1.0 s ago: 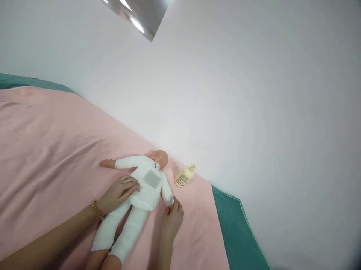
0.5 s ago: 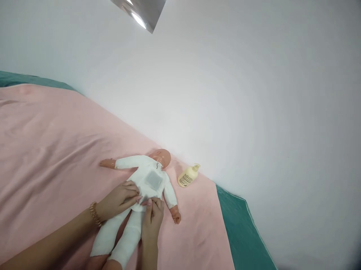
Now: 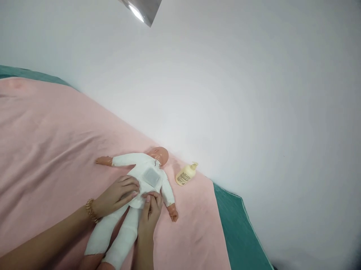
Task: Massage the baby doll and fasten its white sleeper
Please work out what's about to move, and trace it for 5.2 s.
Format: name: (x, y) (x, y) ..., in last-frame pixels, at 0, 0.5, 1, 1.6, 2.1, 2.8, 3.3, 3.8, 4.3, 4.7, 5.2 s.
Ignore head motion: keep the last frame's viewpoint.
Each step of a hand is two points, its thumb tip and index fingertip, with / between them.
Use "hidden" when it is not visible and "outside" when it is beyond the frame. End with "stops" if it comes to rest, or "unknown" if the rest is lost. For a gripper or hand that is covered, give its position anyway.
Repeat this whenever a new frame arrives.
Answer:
left hand: (136, 193)/(140, 194) (138, 192)/(141, 192) (139, 193)/(142, 191) (144, 192)/(144, 188) (153, 167)/(151, 172) (150, 171)/(152, 171) (149, 171)/(152, 169) (146, 166)/(149, 167) (127, 190)/(129, 200) (131, 191)/(131, 201) (135, 194)/(135, 200)
right hand: (151, 197)/(143, 196) (151, 196)/(144, 194) (150, 194)/(144, 193) (150, 191)/(145, 189) (161, 169)/(155, 173) (156, 173)/(151, 171) (154, 173)/(152, 169) (158, 176)/(156, 171) (149, 206)/(138, 207) (147, 200)/(136, 204) (148, 198)/(138, 199)

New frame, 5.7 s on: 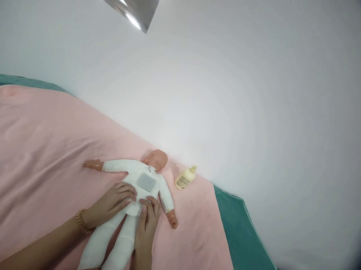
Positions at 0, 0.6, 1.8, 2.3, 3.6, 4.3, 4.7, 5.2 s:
left hand: (131, 199)/(136, 202) (130, 200)/(140, 194) (148, 174)/(145, 181) (147, 175)/(148, 177) (132, 185)/(135, 192) (129, 197)/(127, 209) (133, 198)/(131, 205) (132, 198)/(137, 197)
right hand: (146, 206)/(140, 200) (144, 207)/(144, 196) (153, 175)/(147, 180) (152, 176)/(148, 176) (156, 201)/(147, 197) (141, 208)/(131, 214) (147, 204)/(137, 204) (146, 206)/(140, 200)

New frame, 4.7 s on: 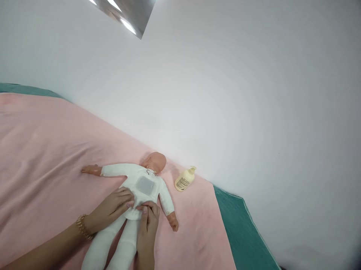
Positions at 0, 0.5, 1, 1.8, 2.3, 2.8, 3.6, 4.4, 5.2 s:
left hand: (133, 201)/(132, 208) (132, 202)/(138, 200) (131, 200)/(138, 191) (145, 172)/(148, 177) (150, 173)/(147, 181) (147, 176)/(149, 179) (149, 178)/(152, 174) (128, 201)/(134, 204) (129, 205)/(135, 205)
right hand: (147, 207)/(138, 208) (147, 209)/(140, 204) (145, 209)/(144, 199) (156, 193)/(149, 191) (153, 177)/(147, 181) (153, 179)/(149, 178) (152, 179)/(150, 175) (155, 206)/(144, 206) (150, 208)/(139, 206)

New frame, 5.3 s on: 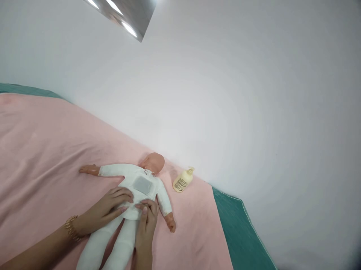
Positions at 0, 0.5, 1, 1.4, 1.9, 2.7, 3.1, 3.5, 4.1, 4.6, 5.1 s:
left hand: (127, 206)/(134, 204) (126, 208)/(136, 199) (127, 208)/(137, 197) (127, 208)/(137, 195) (137, 184)/(141, 183) (144, 172)/(146, 176) (145, 175)/(145, 178) (144, 173)/(147, 173) (144, 171)/(147, 173) (129, 190)/(128, 200) (132, 194)/(126, 207)
right hand: (147, 207)/(136, 206) (145, 207)/(138, 203) (145, 204)/(138, 201) (144, 206)/(141, 198) (157, 190)/(150, 187) (153, 179)/(149, 178) (151, 178)/(145, 179) (152, 178)/(150, 174) (152, 179)/(149, 175) (151, 202)/(141, 204) (143, 203)/(134, 216)

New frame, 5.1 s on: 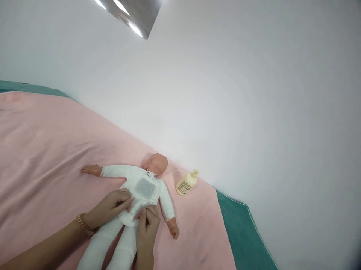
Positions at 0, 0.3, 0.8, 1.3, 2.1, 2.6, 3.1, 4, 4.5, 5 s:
left hand: (133, 197)/(127, 211) (133, 198)/(126, 211) (134, 200)/(131, 208) (133, 200)/(138, 201) (134, 200)/(140, 197) (147, 169)/(148, 177) (147, 178)/(146, 184) (146, 179)/(149, 178) (147, 179)/(149, 179) (129, 196)/(130, 206)
right hand: (145, 208)/(135, 221) (145, 208)/(135, 221) (147, 205)/(136, 210) (149, 207)/(141, 205) (148, 204)/(142, 199) (161, 181)/(154, 181) (154, 183)/(149, 186) (152, 182)/(149, 179) (153, 183)/(149, 179) (149, 211)/(138, 212)

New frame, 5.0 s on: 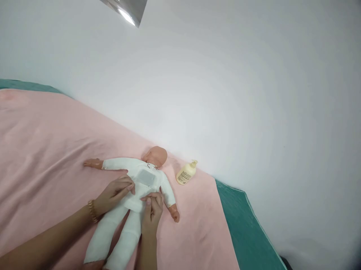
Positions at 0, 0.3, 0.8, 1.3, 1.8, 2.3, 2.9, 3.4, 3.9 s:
left hand: (132, 186)/(133, 195) (132, 190)/(128, 202) (130, 189)/(132, 195) (132, 192)/(136, 195) (134, 192)/(138, 192) (138, 186)/(139, 189) (149, 170)/(148, 175) (148, 171)/(151, 171) (149, 173)/(151, 169)
right hand: (151, 198)/(141, 200) (146, 197)/(136, 204) (148, 197)/(140, 195) (147, 196)/(140, 194) (148, 195)/(142, 193) (149, 192)/(143, 190) (156, 169)/(148, 174) (154, 173)/(150, 172) (153, 174)/(151, 169)

